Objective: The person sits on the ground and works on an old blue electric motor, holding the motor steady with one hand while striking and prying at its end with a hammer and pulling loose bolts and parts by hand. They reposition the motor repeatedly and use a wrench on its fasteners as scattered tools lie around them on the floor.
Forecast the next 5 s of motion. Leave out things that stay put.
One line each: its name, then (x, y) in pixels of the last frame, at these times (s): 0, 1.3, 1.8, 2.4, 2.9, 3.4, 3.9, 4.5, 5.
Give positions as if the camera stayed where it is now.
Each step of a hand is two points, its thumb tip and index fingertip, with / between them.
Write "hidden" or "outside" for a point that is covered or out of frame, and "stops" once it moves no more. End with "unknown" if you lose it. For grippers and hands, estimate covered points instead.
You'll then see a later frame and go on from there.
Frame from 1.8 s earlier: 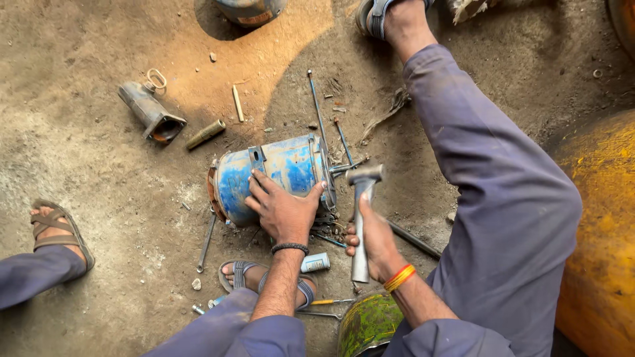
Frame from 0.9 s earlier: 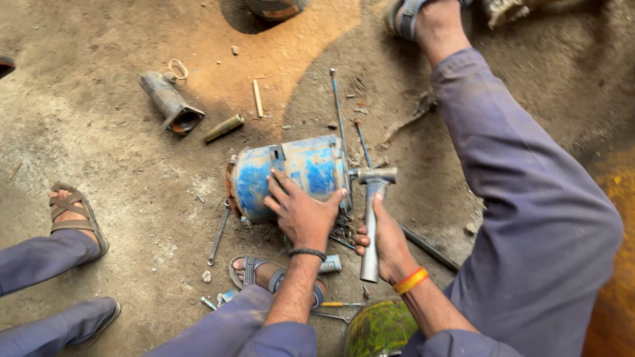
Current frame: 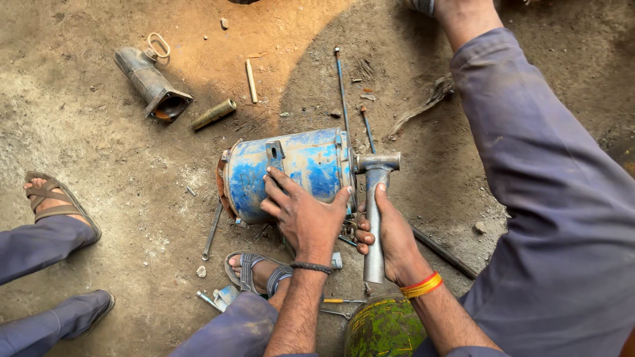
steel hammer with pipe handle: (376, 206) (404, 225) (378, 236) outside hidden hidden hidden hidden hidden
long dark steel chisel rod: (443, 253) (443, 253) (443, 253) (443, 253) (443, 253) (430, 237) (315, 245) (180, 255) (180, 231)
left hand: (347, 192)/(266, 170) (345, 192)/(264, 171) (348, 188)/(269, 170) (351, 171)/(282, 160) (379, 185)/(328, 167) (439, 231)/(434, 217) (451, 249)/(447, 249) (174, 264)/(175, 262) (187, 219)/(178, 223)
right hand: (384, 186)/(363, 210) (418, 210)/(386, 230) (387, 213)/(369, 238) outside outside (418, 180)/(402, 206) (421, 195)/(405, 215) (441, 206)/(418, 218) outside

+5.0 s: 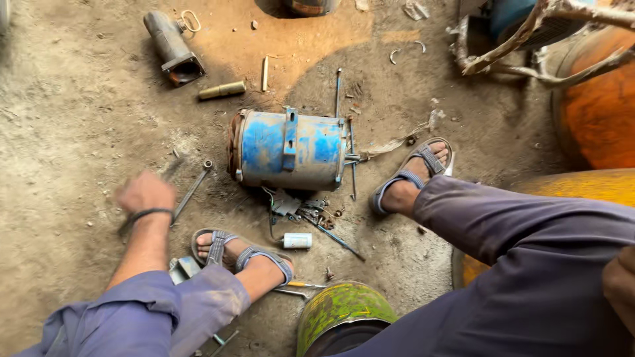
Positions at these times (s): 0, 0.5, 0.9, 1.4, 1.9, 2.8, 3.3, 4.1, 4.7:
blue electric motor: (290, 150) (290, 148) (293, 144) (290, 139) (289, 139) (281, 135) stops
steel hammer with pipe handle: hidden outside outside (511, 163) (254, 169) (245, 205) (250, 201) (234, 202) (241, 202)
long dark steel chisel rod: (154, 190) (142, 181) stops
left hand: (170, 176)/(156, 181) (344, 173)/(280, 129) (344, 164)/(283, 126) (349, 155)/(291, 157) (247, 136)/(255, 139) (234, 183)/(241, 186) (241, 180)/(247, 184) (222, 180)/(228, 188) (236, 179)/(244, 186)
right hand: (552, 202)/(533, 200) outside outside (491, 176)/(492, 167) (317, 149)/(321, 142) (243, 109)/(241, 104) stops

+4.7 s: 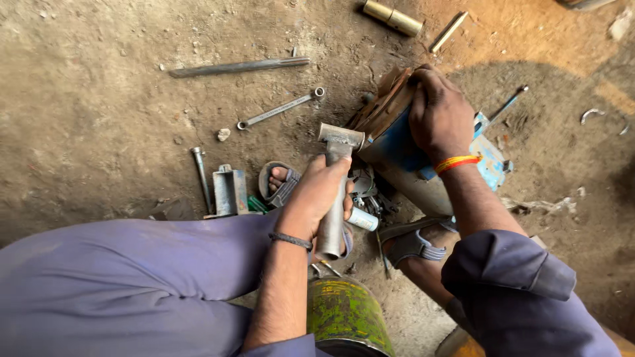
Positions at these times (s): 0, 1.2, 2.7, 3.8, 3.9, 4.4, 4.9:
blue electric motor: (427, 142) (422, 142) (425, 141) (441, 148) (441, 148) (436, 157) (447, 159)
steel hammer with pipe handle: (335, 183) (316, 182) (338, 189) (381, 196) (433, 205) (515, 315) (486, 310)
left hand: (349, 158)/(348, 167) (313, 155)/(320, 166) (345, 163)/(344, 174) (402, 182)/(377, 173) (445, 223)/(426, 193) (411, 162)/(348, 104) (426, 165)/(357, 115)
right hand: (418, 86)/(415, 77) (424, 88)/(414, 76) (426, 92)/(412, 78) (472, 121)/(467, 107) (496, 160)/(479, 146) (573, 270)/(549, 254) (523, 262)/(495, 256)

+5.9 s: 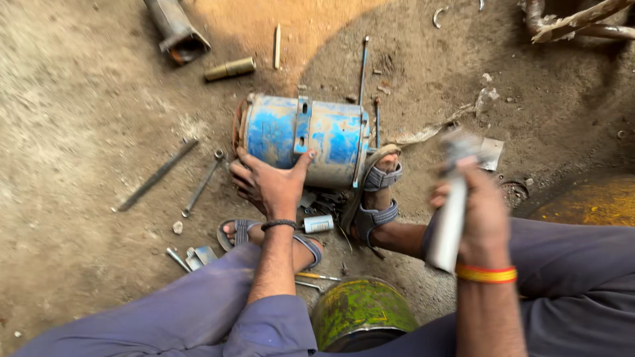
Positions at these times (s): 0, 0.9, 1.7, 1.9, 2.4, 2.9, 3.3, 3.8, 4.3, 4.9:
steel hammer with pipe handle: (454, 198) (387, 171) (385, 178) (401, 187) (396, 190) (406, 187) (491, 138) (468, 82) (456, 66) (456, 66)
left hand: (314, 153)/(237, 149) (312, 152)/(235, 150) (311, 152)/(234, 150) (312, 152)/(236, 150) (315, 151)/(237, 151) (314, 144)/(234, 148) (311, 141)/(233, 146) (313, 145)/(236, 148) (310, 150)/(232, 150) (312, 144)/(236, 147)
right hand: (469, 162)/(447, 163) (384, 157)/(381, 164) (388, 160)/(379, 172) (415, 166)/(395, 174) (400, 172)/(387, 181) (403, 172)/(394, 179) (488, 145)/(491, 120) (461, 108)/(474, 95) (372, 177)/(386, 177) (382, 186)/(389, 185)

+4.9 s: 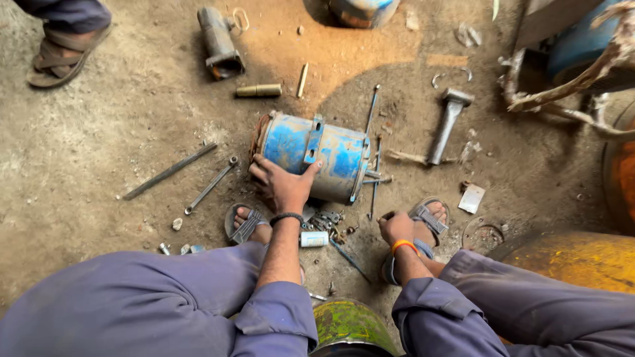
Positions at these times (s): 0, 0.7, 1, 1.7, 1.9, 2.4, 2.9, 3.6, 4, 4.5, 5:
blue electric motor: (312, 157) (313, 155) (312, 153) (290, 151) (291, 151) (288, 153) (291, 155) (291, 155) (292, 155) (294, 151) (309, 159)
long thin blue bolt: (371, 112) (371, 112) (371, 112) (371, 112) (371, 112) (371, 112) (371, 112) (371, 112) (374, 115) (396, 135) (373, 224)
long thin blue bolt with rusty head: (376, 177) (376, 177) (376, 177) (376, 177) (376, 177) (376, 177) (373, 166) (401, 171) (411, 172) stops
long thin blue bolt: hidden hidden hidden (387, 175) (387, 175) (387, 175) (360, 174) (424, 183) stops
left hand: (320, 164)/(252, 155) (321, 166)/(251, 156) (320, 153)/(264, 144) (251, 114)/(240, 115) (250, 116)/(241, 116) (252, 117)/(235, 111) (258, 122)/(244, 116) (260, 123)/(248, 117) (259, 125)/(246, 117) (271, 127)/(256, 116) (302, 140)/(287, 123)
right hand: (375, 216)/(380, 217) (371, 205)/(380, 212) (395, 169)/(384, 180) (370, 161)/(364, 172) (371, 160)/(365, 169) (374, 171)/(369, 177) (356, 173)/(364, 196) (398, 182)/(404, 189) (353, 158)/(360, 161) (400, 161)/(393, 181) (405, 203)/(393, 207)

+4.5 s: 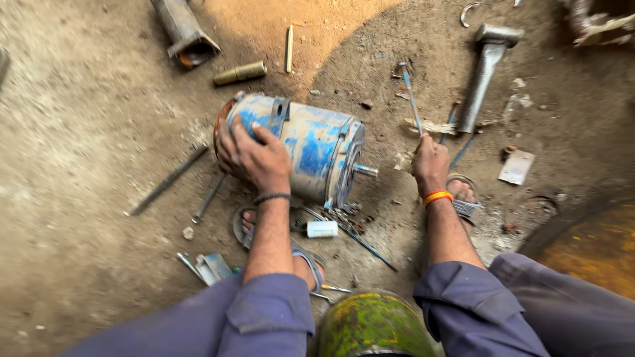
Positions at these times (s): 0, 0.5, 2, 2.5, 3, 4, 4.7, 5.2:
blue electric motor: (290, 149) (309, 157) (316, 141) (315, 142) (315, 143) (312, 139) (312, 144) (314, 144)
long thin blue bolt: (414, 107) (394, 223) (172, 176) (165, 178) (163, 172) (217, 160) (233, 169) (244, 171)
left hand: (256, 126)/(236, 115) (296, 136)/(275, 118) (164, 162)/(177, 171) (155, 160)/(167, 164) (154, 156)/(162, 155) (171, 141)/(165, 135) (189, 142)/(181, 143) (190, 141)/(195, 142)
right hand: (423, 130)/(416, 155) (432, 185)/(418, 189) (325, 183)/(398, 137) (325, 185)/(399, 140) (324, 186)/(398, 140) (324, 187)/(397, 141) (321, 190)/(394, 143) (359, 193)/(395, 140)

